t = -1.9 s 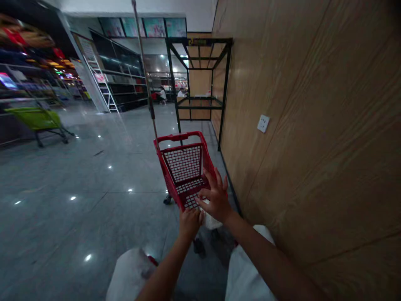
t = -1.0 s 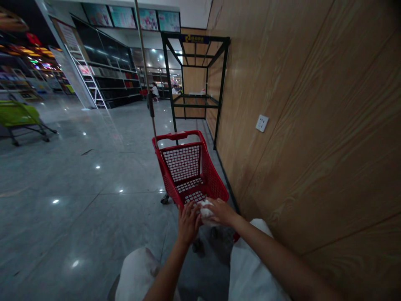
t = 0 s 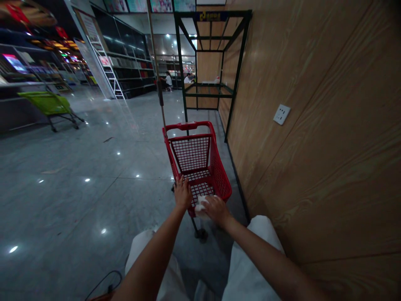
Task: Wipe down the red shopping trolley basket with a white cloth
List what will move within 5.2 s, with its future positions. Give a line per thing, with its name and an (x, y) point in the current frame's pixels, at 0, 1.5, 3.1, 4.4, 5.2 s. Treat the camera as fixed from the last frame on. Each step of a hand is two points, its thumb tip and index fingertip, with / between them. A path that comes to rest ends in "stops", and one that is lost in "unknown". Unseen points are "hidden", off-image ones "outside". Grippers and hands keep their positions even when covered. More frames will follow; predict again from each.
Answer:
white cloth: (201, 206) (204, 209) (222, 202) (220, 202) (219, 194)
left hand: (188, 186)/(188, 178) (192, 197)/(196, 184) (193, 193)/(199, 184) (190, 191)/(196, 189) unknown
right hand: (203, 210)/(201, 204) (201, 214)/(198, 204) (223, 205)/(217, 201) (220, 203)/(216, 200) (221, 198)/(215, 195)

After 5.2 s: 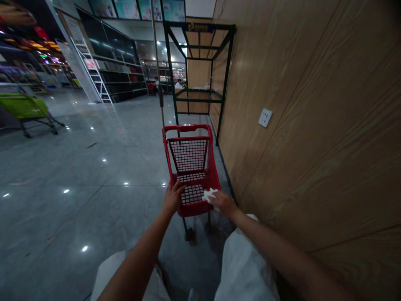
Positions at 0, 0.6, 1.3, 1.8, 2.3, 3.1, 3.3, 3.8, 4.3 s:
white cloth: (210, 196) (190, 188) (199, 178) (187, 194) (181, 198) (198, 186) (193, 188) (202, 191) (197, 194)
right hand: (212, 200)/(206, 197) (195, 195)/(188, 193) (200, 181)/(193, 179) (188, 195)/(183, 193) (184, 199)/(177, 196) (197, 185)/(194, 181) (190, 191)/(186, 187) (199, 191)/(199, 185) (194, 193)/(195, 191)

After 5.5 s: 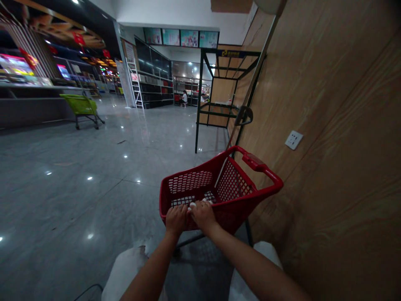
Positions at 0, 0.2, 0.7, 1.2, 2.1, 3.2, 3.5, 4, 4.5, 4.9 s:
red shopping trolley: (212, 191) (211, 192) (211, 192) (210, 192) (211, 191) (212, 190) (207, 189) (205, 185) (198, 183) (198, 183)
white cloth: (194, 207) (210, 207) (196, 205) (243, 196) (226, 203) (190, 210) (236, 196) (238, 187) (235, 181) (230, 185)
left hand: (190, 208)/(186, 210) (188, 208)/(184, 210) (189, 208)/(186, 209) (187, 208)/(186, 209) (188, 207)/(187, 209) (184, 205)/(183, 207) (177, 200)/(177, 202) (194, 186)/(195, 180) (213, 192)/(217, 187) (224, 196)/(224, 201)
right hand: (192, 209)/(193, 206) (211, 205)/(209, 202) (197, 207)/(196, 203) (241, 199)/(236, 191) (222, 203)/(220, 198) (190, 208)/(188, 204) (235, 198)/(229, 194) (238, 191)/(232, 186) (246, 189)/(235, 186) (238, 193)/(231, 191)

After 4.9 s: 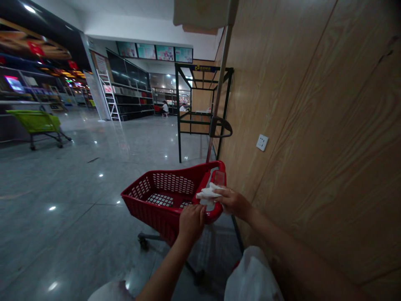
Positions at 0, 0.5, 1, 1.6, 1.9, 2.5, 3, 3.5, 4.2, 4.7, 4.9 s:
red shopping trolley: (176, 199) (172, 201) (163, 205) (160, 204) (157, 200) (152, 201) (156, 198) (156, 201) (164, 206) (170, 204) (170, 205)
white cloth: (209, 195) (195, 200) (184, 188) (200, 179) (197, 181) (166, 199) (184, 197) (179, 212) (178, 219) (166, 230) (162, 229)
left hand: (204, 208)/(205, 213) (186, 213)/(191, 221) (198, 209)/(190, 195) (192, 210)/(185, 194) (183, 209)/(175, 194) (159, 195)/(159, 191) (167, 205)/(158, 213) (141, 213)/(139, 224) (138, 216)/(146, 210) (159, 209)/(157, 215) (159, 209)/(155, 217)
right hand: (217, 203)/(211, 201) (206, 210)/(200, 208) (199, 202)/(187, 194) (209, 188)/(199, 187) (207, 185)/(199, 187) (173, 216)/(163, 214) (188, 198)/(181, 189) (175, 203)/(173, 204) (174, 212)/(176, 210) (164, 216)/(162, 213) (160, 218)/(161, 215)

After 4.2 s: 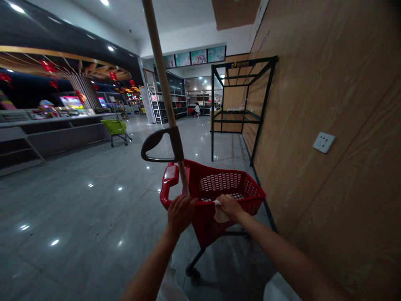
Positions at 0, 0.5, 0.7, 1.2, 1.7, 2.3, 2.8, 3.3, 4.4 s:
red shopping trolley: (212, 196) (214, 196) (214, 196) (218, 202) (224, 215) (223, 212) (230, 202) (232, 196) (228, 196)
white cloth: (220, 212) (210, 218) (207, 217) (233, 220) (237, 229) (229, 232) (230, 221) (223, 217) (250, 222)
left hand: (192, 201)/(197, 198) (205, 198)/(203, 204) (205, 199)/(201, 205) (204, 201)/(201, 207) (207, 208)/(204, 213) (205, 209)/(204, 214) (217, 202)/(215, 209) (220, 198)/(217, 205) (213, 196)/(212, 202)
right hand: (216, 204)/(217, 203) (208, 206)/(206, 203) (205, 207)/(205, 205) (231, 212)/(233, 211) (234, 222)/(234, 217) (230, 227)/(231, 221) (229, 215)/(230, 213) (220, 207)/(221, 205) (250, 217)/(249, 214)

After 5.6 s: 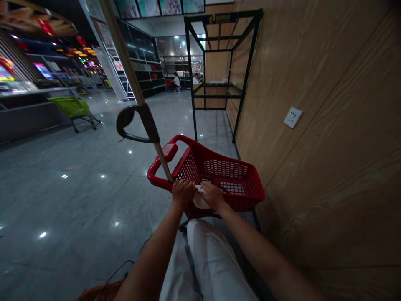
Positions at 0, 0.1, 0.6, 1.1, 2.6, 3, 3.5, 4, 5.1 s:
red shopping trolley: (209, 179) (209, 178) (208, 179) (211, 179) (209, 183) (210, 183) (211, 184) (213, 186) (208, 183)
white cloth: (200, 198) (214, 200) (196, 199) (232, 202) (219, 208) (202, 202) (238, 214) (194, 205) (211, 206)
right hand: (199, 192)/(198, 188) (213, 194)/(212, 191) (196, 191)/(198, 188) (233, 197)/(233, 195) (221, 204)/(219, 200) (203, 199)/(202, 192) (240, 210)/(237, 205) (195, 196)/(194, 194) (211, 201)/(209, 197)

